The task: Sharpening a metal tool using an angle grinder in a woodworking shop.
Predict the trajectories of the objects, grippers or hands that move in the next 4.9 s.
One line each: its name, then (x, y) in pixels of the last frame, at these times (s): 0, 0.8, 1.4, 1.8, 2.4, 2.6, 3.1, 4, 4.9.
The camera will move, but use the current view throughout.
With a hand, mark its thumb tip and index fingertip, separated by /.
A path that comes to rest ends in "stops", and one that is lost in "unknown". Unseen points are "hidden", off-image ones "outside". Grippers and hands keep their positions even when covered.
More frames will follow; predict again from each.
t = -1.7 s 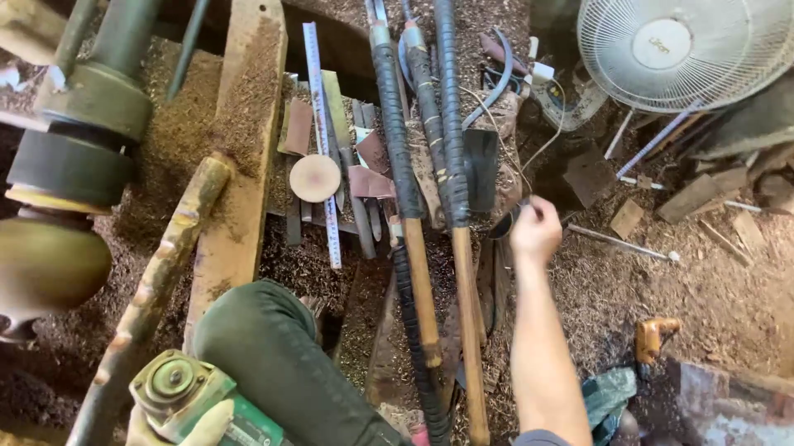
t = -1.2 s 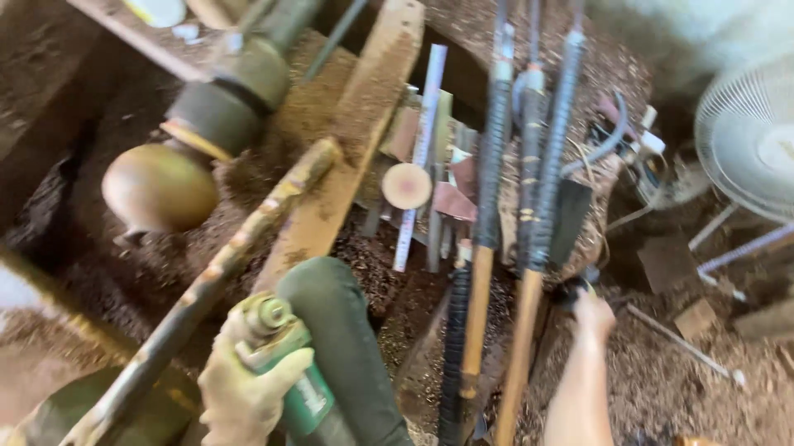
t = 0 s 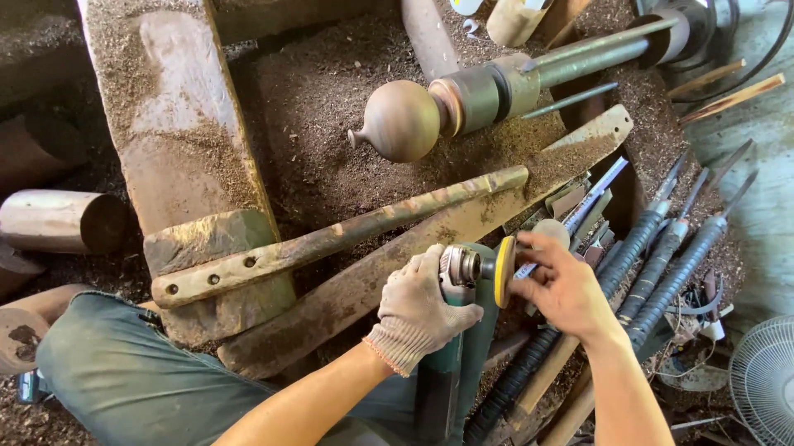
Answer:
green angle grinder: (447, 341) (449, 333) (436, 326) (453, 331) (457, 341) (425, 344) (420, 359) (413, 373) (454, 314)
pink sanding disc with yellow backing pad: (502, 271) (464, 241) (426, 247) (448, 257) (463, 261) (397, 262) (371, 283) (362, 297) (384, 245)
flat steel blade: (623, 247) (623, 247) (623, 247) (623, 247) (603, 231) (594, 236) (637, 262) outside outside
long metal ruler: (583, 208) (583, 208) (583, 208) (583, 208) (582, 218) (574, 231) (618, 276) (618, 239) (618, 239)
left hand: (476, 313)/(439, 246) (469, 291)/(448, 256) (441, 292)/(426, 247) (460, 297)/(444, 250) (465, 304)/(450, 256) (420, 312)/(411, 280) (403, 327)/(401, 317) (294, 393)/(312, 359) (396, 406)/(391, 371)
right hand: (513, 284)/(516, 238) (453, 222)/(464, 222) (438, 291)/(438, 273) (427, 304)/(428, 301) (548, 249)/(541, 262) (562, 254)/(560, 261) (626, 312)/(614, 304) (425, 350)/(415, 356) (471, 316)/(425, 303)

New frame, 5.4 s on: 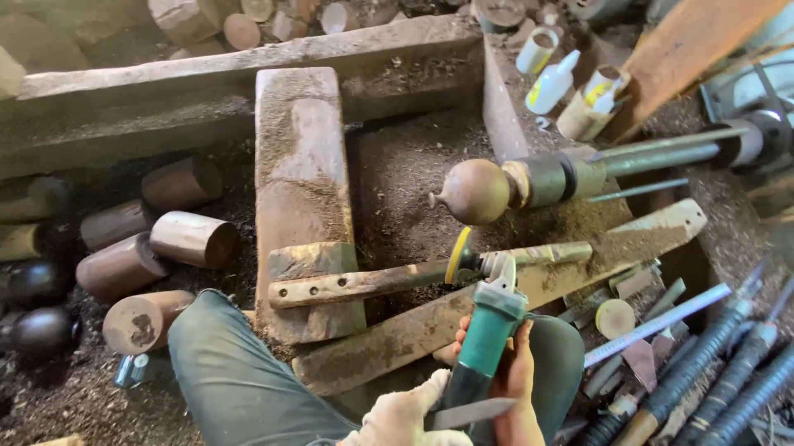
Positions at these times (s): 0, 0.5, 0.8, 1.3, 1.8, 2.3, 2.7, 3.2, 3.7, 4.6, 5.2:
green angle grinder: (486, 341) (517, 361) (512, 359) (511, 369) (515, 366) (515, 367) (517, 366) (514, 366) (515, 367) (514, 365) (513, 360)
pink sanding disc with yellow backing pad: (459, 254) (503, 268) (501, 271) (501, 271) (502, 270) (501, 274) (505, 272) (501, 273) (504, 273) stops
flat steel blade: (459, 416) (462, 338) (463, 297) (503, 286) (501, 281) (496, 275) (493, 282) (501, 278) (503, 278) (486, 304) (434, 286)
left hand: (460, 444)/(440, 368) (444, 410)/(448, 341) (443, 339)/(449, 309) (475, 334)/(488, 311) (471, 335)/(482, 310) (471, 332)/(483, 304) (463, 345)/(468, 321) (468, 340)/(477, 315) (467, 339)/(473, 314) (449, 357)/(469, 340) (406, 346)/(442, 327)
right hand: (530, 321)/(469, 313) (575, 351)/(493, 319) (562, 350)/(489, 325) (558, 343)/(489, 326) (558, 343)/(492, 325) (557, 344)/(490, 326) (558, 343)/(493, 326) (555, 342)/(492, 325) (556, 343)/(492, 328) (553, 341)/(494, 326) (552, 340)/(491, 320)

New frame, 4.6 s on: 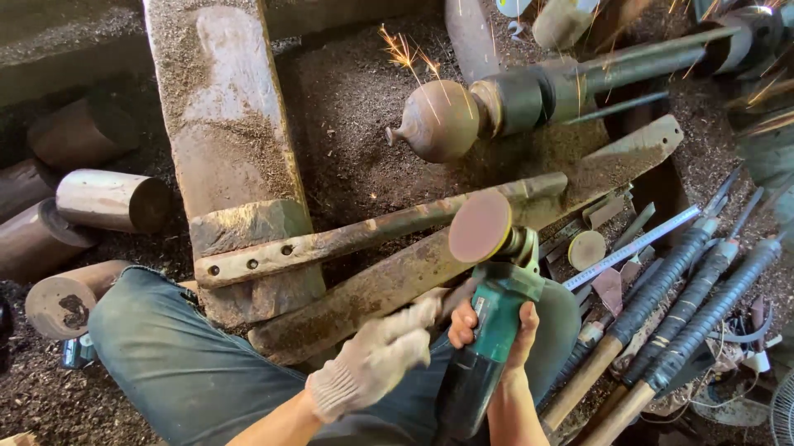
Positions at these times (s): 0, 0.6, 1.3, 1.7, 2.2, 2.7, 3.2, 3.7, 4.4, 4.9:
pink sanding disc with yellow backing pad: (480, 227) (481, 223) (469, 229) (463, 231) (462, 234) (463, 233) (463, 233) (463, 233) (463, 232) (473, 221)
flat steel blade: (444, 305) (380, 340) (408, 278) (443, 259) (442, 258) (444, 261) (441, 261) (439, 264) (431, 270) (370, 325)
left hand: (418, 332)/(442, 309) (360, 337)/(408, 302) (385, 304)/(395, 271) (415, 292)/(418, 261) (416, 291)/(421, 263) (414, 298)/(421, 273) (413, 297)/(417, 273) (410, 297)/(415, 274) (398, 304)/(406, 280) (353, 353)/(384, 318)
right hand: (535, 306)/(470, 289) (533, 305)/(467, 282) (527, 310)/(457, 289) (520, 312)/(451, 291) (517, 311)/(451, 293) (516, 310)/(452, 294) (517, 311)/(453, 293) (519, 310)/(454, 293) (519, 309)/(456, 290) (527, 301)/(461, 282)

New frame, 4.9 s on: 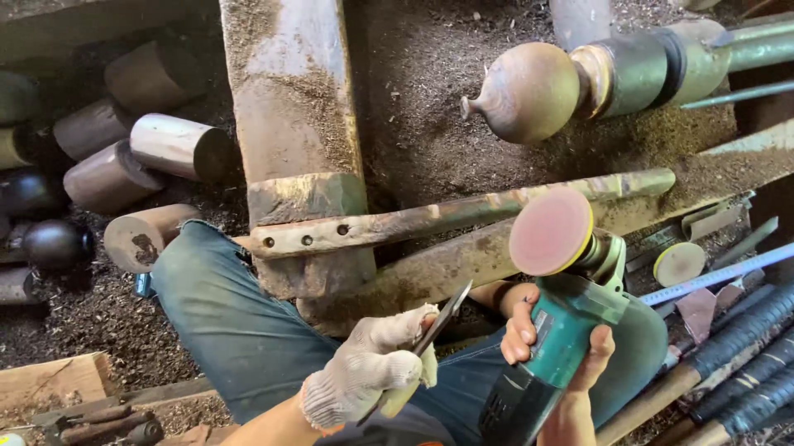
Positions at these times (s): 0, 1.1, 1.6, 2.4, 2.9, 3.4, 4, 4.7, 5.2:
pink sanding disc with yellow backing pad: (551, 232) (527, 234) (527, 233) (529, 233) (532, 232) (559, 226) (557, 216) (535, 223) (539, 223)
flat steel blade: (428, 337) (471, 261) (504, 258) (502, 261) (501, 267) (444, 285) (441, 310) (504, 238) (511, 243)
left hand: (409, 366)/(443, 330) (455, 287)/(458, 256) (480, 281)/(482, 256) (465, 288)/(483, 255) (464, 291)/(479, 258) (428, 309)/(436, 275) (426, 327)/(457, 306) (478, 260)/(485, 231) (481, 267)/(488, 237)
right hand: (610, 333)/(528, 297) (595, 329)/(517, 297) (594, 325)/(519, 296) (593, 324)/(518, 297) (597, 327)/(519, 296) (617, 328)/(534, 294) (614, 317)/(534, 285) (601, 318)/(519, 289) (602, 317)/(521, 289)

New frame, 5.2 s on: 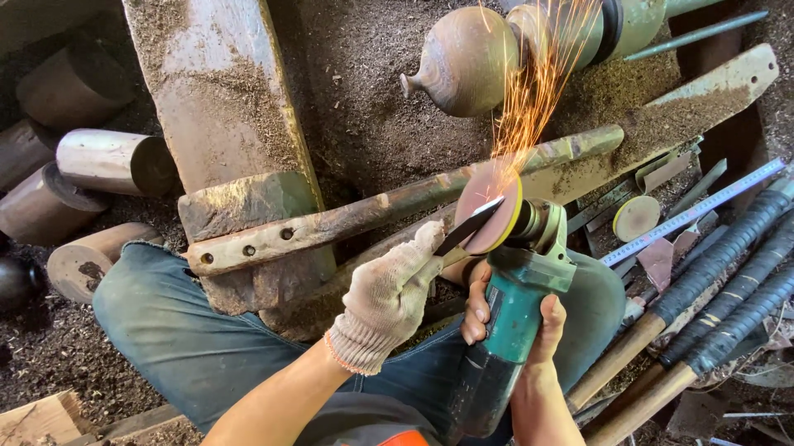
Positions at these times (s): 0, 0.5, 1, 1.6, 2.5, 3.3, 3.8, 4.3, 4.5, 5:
green angle grinder: (510, 325) (511, 323) (512, 322) (521, 319) (522, 316) (518, 315) (517, 317) (505, 322) (505, 337) (500, 337)
pink sanding disc with yellow backing pad: (489, 207) (489, 206) (492, 204) (508, 199) (507, 196) (507, 195) (505, 197) (496, 204) (492, 214) (485, 216)
flat steel blade: (459, 234) (452, 244) (447, 254) (373, 302) (364, 322) (360, 319) (358, 341) (412, 278) (428, 270) (442, 266)
left hand: (432, 263)/(435, 231) (430, 265)/(434, 237) (418, 282)/(424, 251) (355, 319)/(377, 278) (353, 371)/(399, 323) (338, 341)/(403, 314) (335, 323)/(405, 313) (384, 296)/(398, 320) (404, 291)/(414, 303) (422, 284)/(427, 286)
right hand: (558, 301)/(480, 278) (559, 299)/(480, 277) (558, 299)/(484, 274) (575, 298)/(494, 269) (567, 294)/(495, 274) (568, 294)/(497, 276) (567, 296)/(496, 279) (558, 301)/(482, 273) (557, 309)/(483, 282) (549, 314)/(477, 285)

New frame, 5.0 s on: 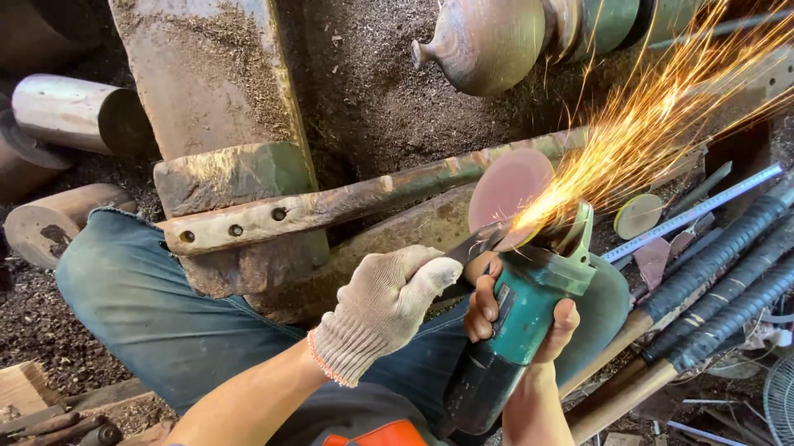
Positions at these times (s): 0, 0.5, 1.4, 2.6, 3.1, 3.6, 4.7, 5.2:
green angle grinder: (517, 325) (523, 325) (556, 271) (529, 348) (529, 357) (526, 356) stops
pink sanding disc with yellow backing pad: (512, 201) (518, 200) (546, 180) (534, 223) (529, 230) (521, 227) stops
flat steel blade: (469, 250) (467, 258) (144, 361) (460, 301) (505, 279) (498, 280) (501, 277) (497, 282)
left hand: (449, 268)/(449, 270) (445, 278)/(446, 283) (188, 385)/(198, 364) (435, 334)/(449, 300) (471, 313)/(486, 277) (467, 314)/(480, 276) stops
right hand: (573, 306)/(494, 271) (577, 307)/(499, 269) (599, 272)/(522, 255) (599, 335)/(502, 291) (597, 342)/(499, 300) (588, 337)/(498, 299) (580, 336)/(486, 298) (582, 336)/(489, 299)

